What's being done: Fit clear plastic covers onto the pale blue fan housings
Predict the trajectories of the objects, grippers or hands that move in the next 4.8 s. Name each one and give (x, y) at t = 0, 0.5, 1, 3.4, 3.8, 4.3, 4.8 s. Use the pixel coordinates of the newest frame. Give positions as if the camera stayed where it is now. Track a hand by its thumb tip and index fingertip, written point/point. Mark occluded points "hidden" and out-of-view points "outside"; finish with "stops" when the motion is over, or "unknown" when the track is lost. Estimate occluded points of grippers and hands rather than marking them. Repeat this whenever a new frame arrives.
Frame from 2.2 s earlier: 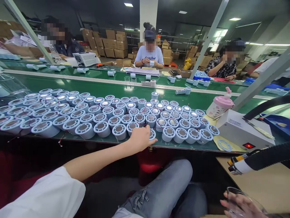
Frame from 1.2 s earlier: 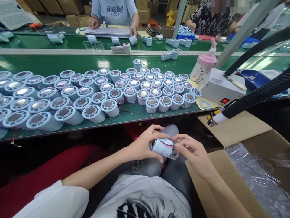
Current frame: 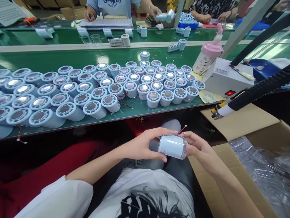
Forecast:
pale blue fan housing: (171, 146) (172, 147) (171, 144) (163, 53) stops
pale blue fan housing: (154, 99) (154, 99) (154, 99) (148, 112) (154, 146) (163, 138) (168, 140)
clear plastic cover: hidden hidden hidden (222, 146) (170, 133) (171, 141) (173, 142)
left hand: (168, 163)/(179, 134) (168, 164)/(178, 134) (169, 158)/(177, 132) (150, 119)/(144, 102) (165, 141)/(166, 142) (169, 150)/(170, 130) (169, 149)/(174, 130)
right hand: (184, 145)/(179, 138) (185, 133)/(177, 145) (182, 138)/(175, 145) (224, 148)/(216, 135) (170, 141)/(162, 131) (171, 143)/(174, 148) (175, 152)/(173, 140)

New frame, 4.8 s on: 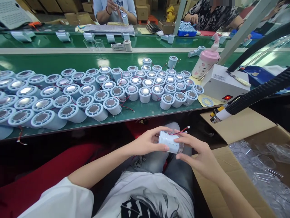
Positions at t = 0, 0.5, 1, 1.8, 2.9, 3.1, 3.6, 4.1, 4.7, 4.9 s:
pale blue fan housing: (169, 142) (172, 148) (171, 149) (171, 144) hidden hidden (150, 59) stops
pale blue fan housing: (167, 101) (167, 101) (167, 101) (167, 101) (167, 101) (167, 101) (167, 101) (162, 109) (162, 143) (166, 143)
clear plastic cover: (174, 144) (177, 150) (177, 151) (177, 146) hidden hidden hidden hidden hidden hidden
left hand: (170, 151)/(175, 132) (170, 167)/(180, 135) (168, 168)/(181, 137) (171, 159)/(176, 134) unknown
right hand: (176, 155)/(174, 142) (182, 155)/(181, 143) (184, 141)/(179, 143) (182, 152)/(181, 140) (242, 145)/(242, 145) (228, 144)/(229, 140) (224, 149)/(225, 154) unknown

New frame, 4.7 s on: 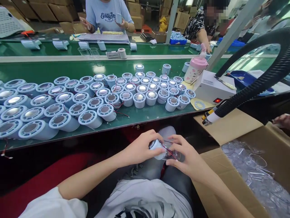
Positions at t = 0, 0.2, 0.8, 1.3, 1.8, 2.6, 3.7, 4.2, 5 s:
pale blue fan housing: (157, 149) (162, 148) (166, 150) (166, 153) (167, 154) (166, 151) hidden (134, 61) (134, 61)
pale blue fan housing: (139, 100) (139, 100) (139, 100) (139, 100) (139, 100) (139, 100) (139, 100) (144, 115) (156, 152)
left hand: (166, 153)/(166, 146) (166, 166)/(169, 142) (166, 165)/(171, 138) (164, 172)/(173, 141) (164, 172)/(174, 142) (166, 163)/(171, 139) unknown
right hand: (170, 157)/(169, 157) (173, 150)/(174, 158) (175, 164)/(174, 148) (178, 158)/(175, 146) (180, 144)/(174, 151) (174, 165)/(172, 148) (223, 147)/(221, 143) unknown

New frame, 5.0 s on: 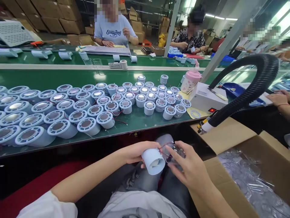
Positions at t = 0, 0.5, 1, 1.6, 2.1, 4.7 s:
pale blue fan housing: (153, 161) (159, 155) (163, 156) (165, 162) (165, 162) (151, 86)
clear plastic cover: (174, 154) (168, 159) (169, 158) (171, 164) (172, 164) hidden
left hand: (160, 143)/(162, 153) (164, 171)/(167, 149) (164, 170)/(168, 145) (163, 180)/(172, 149) (162, 180)/(172, 150) (155, 114)/(151, 104)
right hand: (173, 161)/(166, 146) (169, 156)/(172, 164) (171, 171)/(169, 156) (175, 169)/(173, 155) (176, 153)/(172, 157) (255, 153)/(232, 151)

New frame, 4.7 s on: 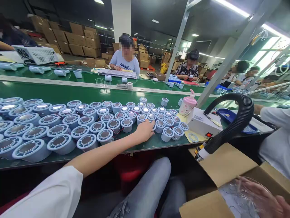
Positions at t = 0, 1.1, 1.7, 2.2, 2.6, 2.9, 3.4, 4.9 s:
pale blue fan housing: (152, 126) (162, 182) (164, 185) (165, 189) (166, 191) (166, 194) (167, 191) hidden
clear plastic cover: (247, 199) (170, 187) (170, 189) (172, 194) (172, 196) (172, 198) (173, 194) hidden
left hand: (156, 135)/(153, 125) (165, 204)/(169, 174) (165, 205)/(171, 173) (162, 215)/(173, 176) (161, 217)/(174, 178) outside/(175, 180) (163, 213)/(172, 179) unknown
right hand: (263, 192)/(238, 186) (171, 185)/(174, 198) (174, 203)/(173, 187) (177, 192)/(174, 183) (179, 183)/(175, 187) (178, 179)/(173, 192) (178, 179)/(169, 195) (254, 206)/(258, 205)

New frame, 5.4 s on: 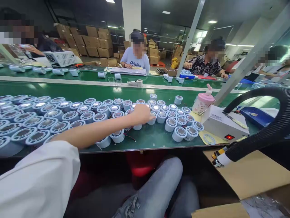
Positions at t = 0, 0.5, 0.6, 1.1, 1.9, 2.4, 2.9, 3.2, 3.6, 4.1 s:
pale blue fan housing: (137, 124) (147, 135) (147, 135) (167, 170) (174, 181) (182, 186) (183, 191) (184, 192) (184, 193) (184, 195)
clear plastic cover: hidden hidden (233, 194) (188, 177) (182, 187) (188, 189) (189, 194) (190, 196) (190, 197) (191, 199)
left hand: (154, 113)/(151, 110) (152, 141)/(147, 132) (155, 141)/(147, 132) (174, 160)/(173, 169) (180, 205)/(183, 176) (181, 204)/(190, 175) (180, 214)/(192, 176) (180, 216)/(193, 178) (179, 217)/(193, 180) (178, 217)/(194, 181)

